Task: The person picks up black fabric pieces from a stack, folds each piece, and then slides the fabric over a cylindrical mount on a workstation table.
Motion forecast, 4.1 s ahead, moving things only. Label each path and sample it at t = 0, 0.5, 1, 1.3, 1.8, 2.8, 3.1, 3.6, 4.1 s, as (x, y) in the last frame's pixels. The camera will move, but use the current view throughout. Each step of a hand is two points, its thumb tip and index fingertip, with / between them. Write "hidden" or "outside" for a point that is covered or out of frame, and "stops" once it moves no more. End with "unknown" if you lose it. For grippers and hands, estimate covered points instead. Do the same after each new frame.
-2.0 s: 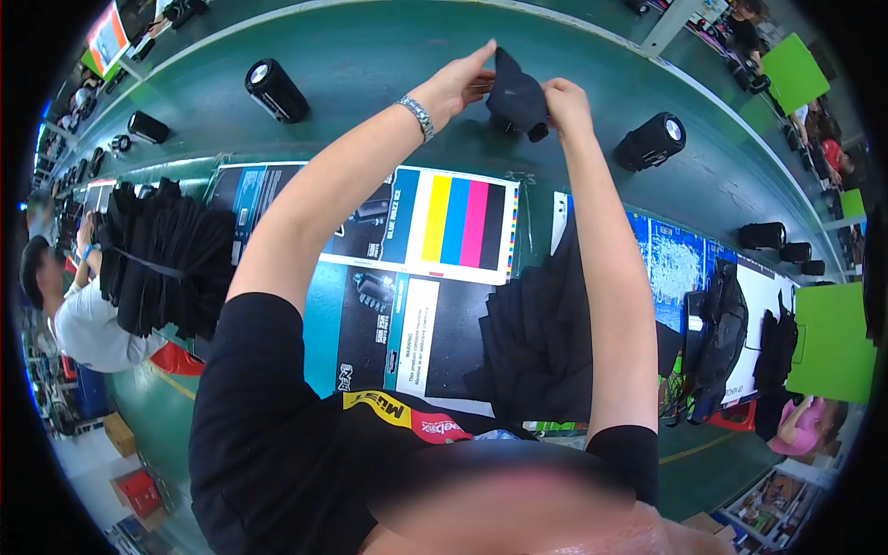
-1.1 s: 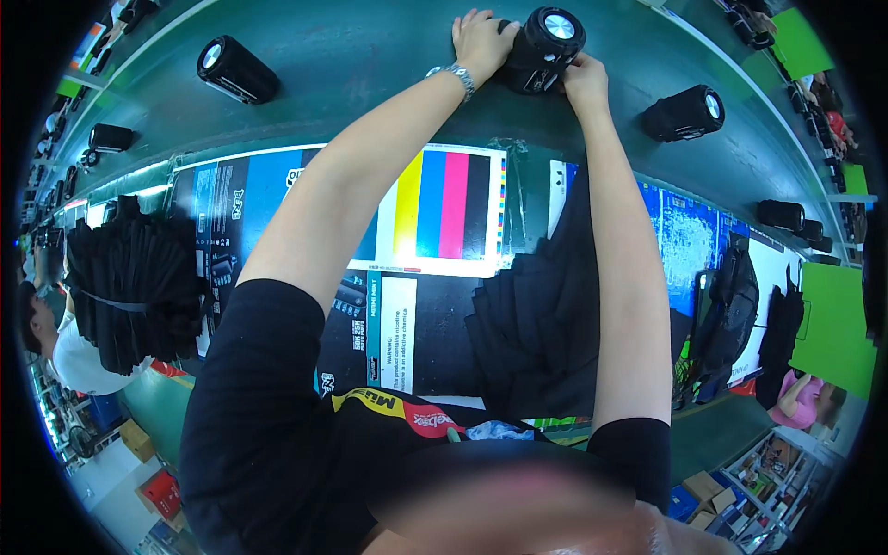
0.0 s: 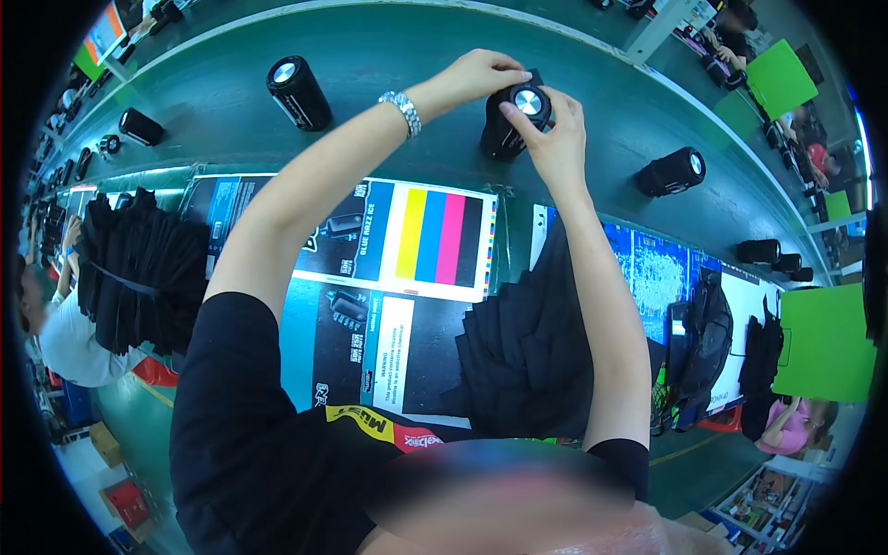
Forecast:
black cylindrical speaker: (513, 122) (531, 124) (541, 129) (555, 139) (575, 134) (685, 196) stops
black fabric sleeve: (508, 114) (526, 114) (550, 110) (571, 114) (570, 143) hidden hidden hidden hidden
stack of black fabric pieces: hidden hidden hidden hidden hidden (173, 301) (173, 301) (178, 285) (200, 252)
left hand: (527, 72)/(522, 71) (546, 76)/(537, 70) (566, 93)/(561, 83) (546, 45)/(556, 56) (542, 91)/(568, 114) (180, 258)/(148, 245) (175, 286)/(148, 274) (198, 292)/(176, 305) (175, 292)/(153, 310)
right hand: (505, 114)/(545, 87) (515, 114)/(534, 112) (529, 111)/(537, 104) (613, 123)/(600, 111) (597, 119)/(582, 111) (529, 119)/(523, 109) (282, 240)/(249, 190) (216, 272)/(175, 241) (233, 240)/(225, 188)

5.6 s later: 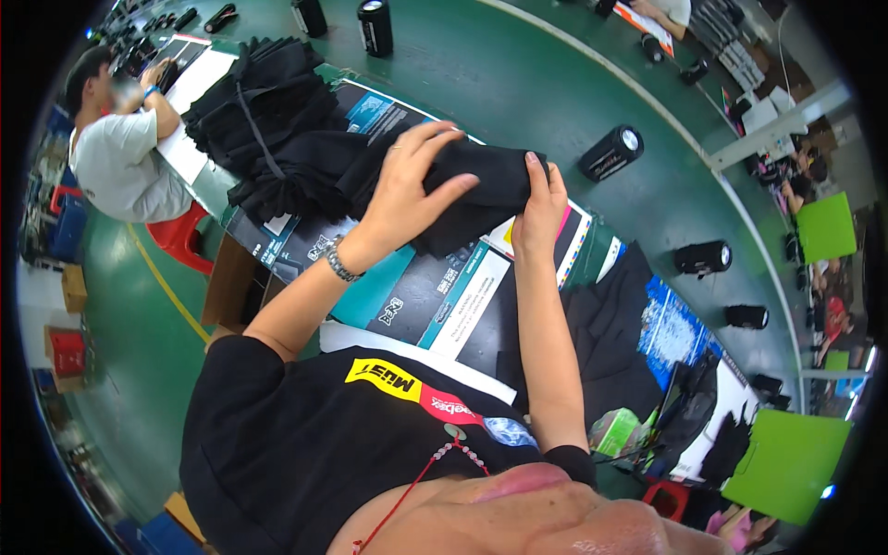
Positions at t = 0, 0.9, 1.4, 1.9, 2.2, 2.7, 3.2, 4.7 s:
black cylindrical speaker: (610, 153) (610, 153) (610, 153) (610, 153) (610, 153) (670, 203) (666, 205) (662, 164)
black fabric sleeve: hidden (532, 166) (621, 219) (657, 169) (647, 181) (645, 191) (640, 203) (655, 150)
black fabric sleeve: hidden (520, 287) (586, 301) (636, 240) (627, 237) (625, 245) (626, 260) (608, 225)
stack of black fabric pieces: (451, 187) (415, 177) stops
left hand: (461, 174)/(457, 131) (528, 115)/(540, 120) (616, 176)/(609, 187) (644, 140)/(633, 138) (642, 158)/(638, 165) (650, 170)/(646, 183) (637, 183)/(630, 179) (613, 132)/(605, 126)
right hand: (530, 156)/(530, 156) (581, 178)/(571, 173) (643, 224)/(641, 204) (673, 173)/(673, 171) (664, 180)/(656, 181) (660, 199)/(654, 199) (656, 214)/(655, 214) (649, 155)/(645, 154)

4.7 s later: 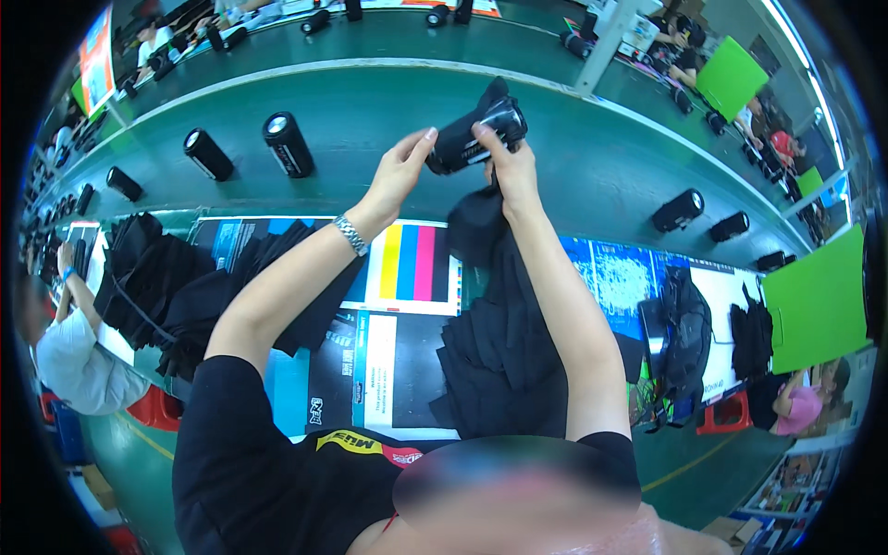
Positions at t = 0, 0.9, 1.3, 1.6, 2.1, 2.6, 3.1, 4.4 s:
black cylindrical speaker: (475, 136) (463, 172) (475, 172) (475, 178) (487, 175) (511, 183) (527, 190) (592, 195)
black fabric sleeve: (480, 122) (454, 155) (471, 152) (474, 158) (506, 152) (521, 159) (524, 199) hidden
black fabric sleeve: (476, 222) (487, 236) (495, 237) (495, 244) (501, 236) (580, 260) hidden (635, 338)
left hand: (428, 133)/(428, 129) (467, 132)/(459, 126) (480, 132)/(470, 131) (487, 139)/(470, 145) (518, 145)/(495, 141) (516, 109)/(514, 122) (507, 139)/(530, 162) (451, 343)/(461, 328)
right hand: (475, 131)/(479, 131) (453, 169)/(474, 165) (465, 171)/(482, 168) (471, 175)/(485, 174) (480, 161)/(502, 171) (556, 192)/(556, 184) (549, 148)/(534, 164) (645, 238)/(637, 244)

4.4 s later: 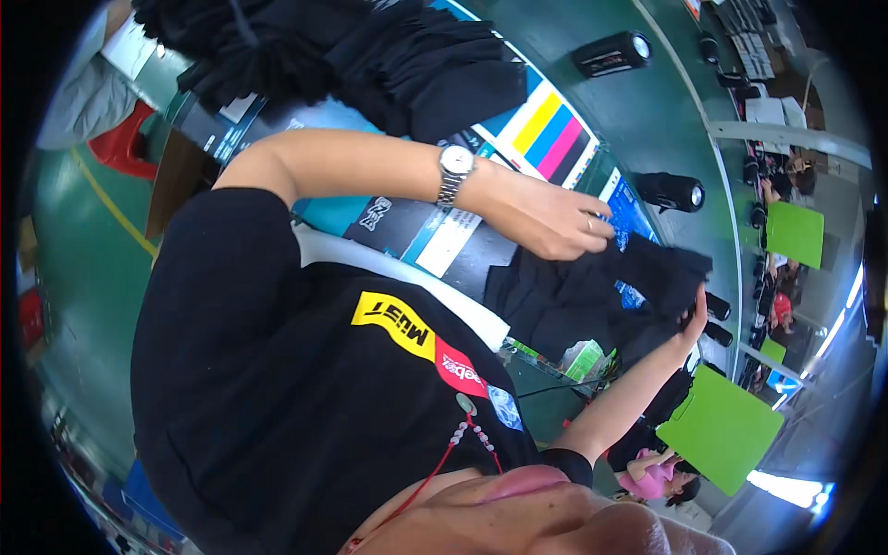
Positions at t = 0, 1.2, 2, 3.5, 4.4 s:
black cylindrical speaker: (610, 54) (610, 54) (610, 54) (610, 54) (659, 138)
black fabric sleeve: (663, 273) (530, 146) (579, 142) (658, 113) (627, 127)
black fabric sleeve: (641, 326) hidden (533, 231) (639, 153) (625, 184)
left hand: (558, 237)/(572, 230) (538, 140)/(525, 137) (603, 111)/(606, 106) (656, 91)/(652, 95) (648, 102)/(635, 101)
right hand: (698, 270)/(689, 268) (555, 145)/(565, 131) (609, 187)/(595, 170) (679, 121)/(676, 119) (657, 141)/(653, 140)

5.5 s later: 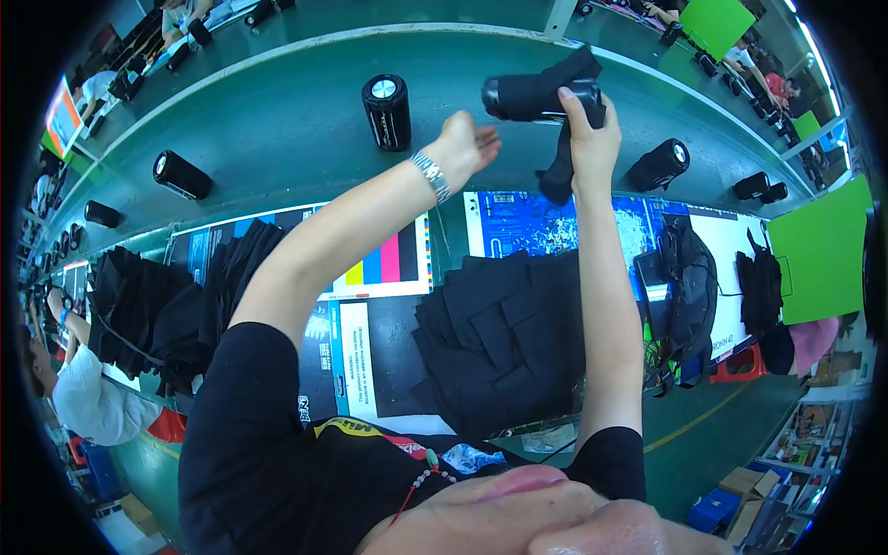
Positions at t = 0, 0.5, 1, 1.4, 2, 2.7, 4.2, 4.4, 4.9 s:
black cylindrical speaker: (541, 99) (531, 123) (537, 117) (539, 125) (539, 110) (571, 148) (653, 167) stops
black fabric sleeve: (552, 83) (530, 113) (537, 103) (543, 117) (548, 91) (572, 142) hidden hidden hidden
black fabric sleeve: (558, 172) (554, 177) (565, 179) (577, 168) (589, 140) hidden (464, 207) (479, 203) (550, 120)
left hand: (465, 107)/(492, 115) (540, 76)/(536, 86) (550, 74)/(536, 69) (574, 90)/(563, 84) (519, 36)/(539, 54) (549, 90)/(569, 101) (448, 189)/(459, 166) (474, 173)/(487, 167) (528, 100)/(527, 96)
right hand: (562, 92)/(574, 90) (527, 103)/(556, 93) (541, 108)/(549, 115) (556, 91)/(563, 105) (598, 78)/(590, 76) (599, 89)/(591, 95) (463, 210)/(461, 194) (506, 196)/(505, 191) (586, 104)/(585, 102)

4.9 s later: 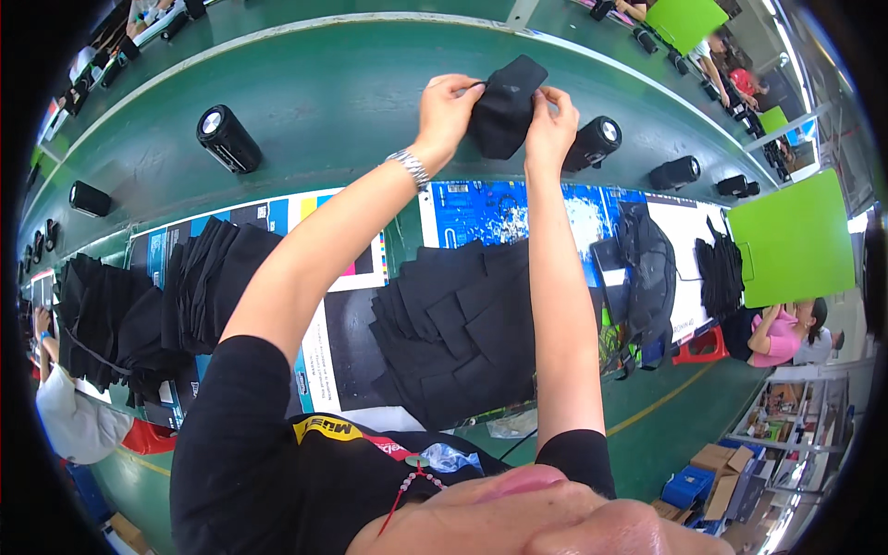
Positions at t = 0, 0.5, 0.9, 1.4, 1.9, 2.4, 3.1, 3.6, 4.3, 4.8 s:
black cylindrical speaker: (389, 116) (389, 116) (389, 116) (457, 177) (481, 170) (475, 153) (477, 154) (488, 117) (510, 128) (523, 135)
black fabric sleeve: (505, 108) (474, 101) (451, 108) (489, 156) (472, 162) (468, 162) (477, 159) (489, 110) (496, 109) (530, 108)
left hand: (483, 89)/(483, 85) (453, 79)/(458, 83) (429, 103)/(436, 109) (485, 100)/(490, 128) (463, 144)/(463, 141) (452, 145)/(458, 136) (437, 97)/(497, 116) (411, 83)/(433, 93) (514, 80)/(495, 81) (547, 95)/(535, 95)
right hand: (542, 92)/(541, 91) (502, 87)/(497, 95) (484, 111)/(481, 120) (495, 140)/(493, 150) (497, 165)/(499, 165) (489, 167)/(488, 167) (517, 142)/(490, 129) (482, 110)/(509, 79) (497, 116)/(530, 93) (515, 103)/(523, 101)

